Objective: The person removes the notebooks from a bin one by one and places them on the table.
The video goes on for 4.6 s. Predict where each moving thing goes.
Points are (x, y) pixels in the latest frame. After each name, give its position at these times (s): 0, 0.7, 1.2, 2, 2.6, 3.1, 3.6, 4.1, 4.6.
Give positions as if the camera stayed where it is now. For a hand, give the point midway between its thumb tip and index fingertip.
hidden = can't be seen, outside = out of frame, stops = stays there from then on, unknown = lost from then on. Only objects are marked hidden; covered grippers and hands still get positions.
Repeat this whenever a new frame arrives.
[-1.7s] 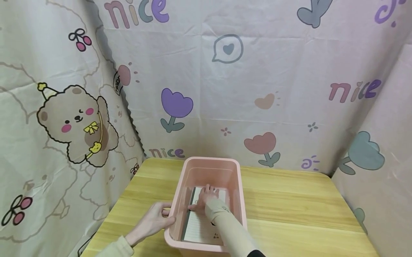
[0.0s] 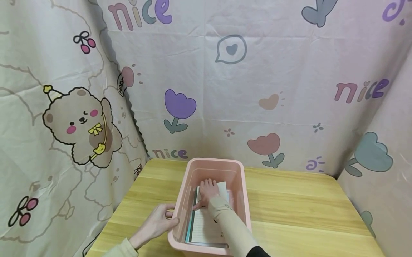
beige notebook with dark spine: (210, 213) (213, 211) (214, 202) (222, 176) (268, 179) (279, 201) (274, 211) (273, 212) (271, 212)
right hand: (194, 201) (193, 193) (191, 184) (197, 155) (242, 157) (257, 180) (254, 191) (254, 193) (251, 193)

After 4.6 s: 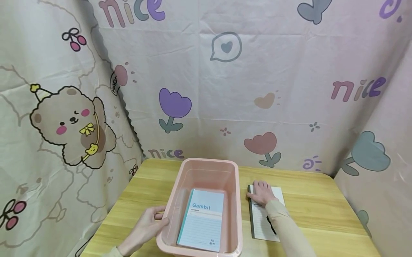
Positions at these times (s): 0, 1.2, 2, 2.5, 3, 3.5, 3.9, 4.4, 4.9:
right hand: (248, 192) (242, 170) (194, 179) (184, 183) (186, 193) (189, 205) stops

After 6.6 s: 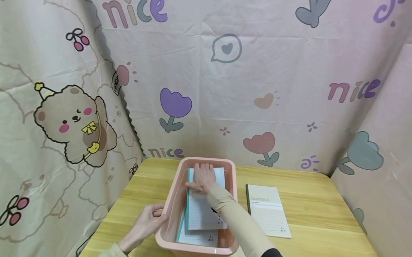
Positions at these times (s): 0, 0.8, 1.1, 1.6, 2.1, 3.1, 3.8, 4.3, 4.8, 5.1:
light blue notebook: (207, 198) (248, 175) (279, 192) (309, 216) (311, 218) (304, 215) stops
right hand: (187, 179) (233, 147) (259, 167) (285, 192) (287, 195) (283, 190) (272, 184) (249, 178) (211, 178) (196, 180)

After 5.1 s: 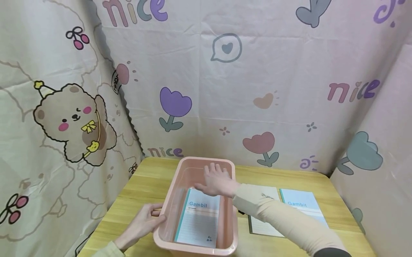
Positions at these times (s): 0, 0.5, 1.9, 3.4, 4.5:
right hand: (196, 179) (184, 182) (187, 197) (186, 200) (185, 200)

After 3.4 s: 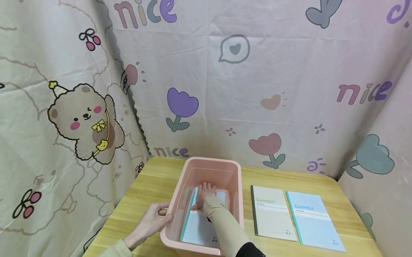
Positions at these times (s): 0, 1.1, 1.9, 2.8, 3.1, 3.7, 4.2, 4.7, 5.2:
light blue notebook: (205, 217) (205, 216) (204, 214) (207, 212) (209, 209) (207, 197) (208, 177) (242, 171) (277, 193)
right hand: (192, 200) (191, 200) (190, 194) (191, 195) (190, 189) (187, 175) (187, 155) (218, 149) (255, 169)

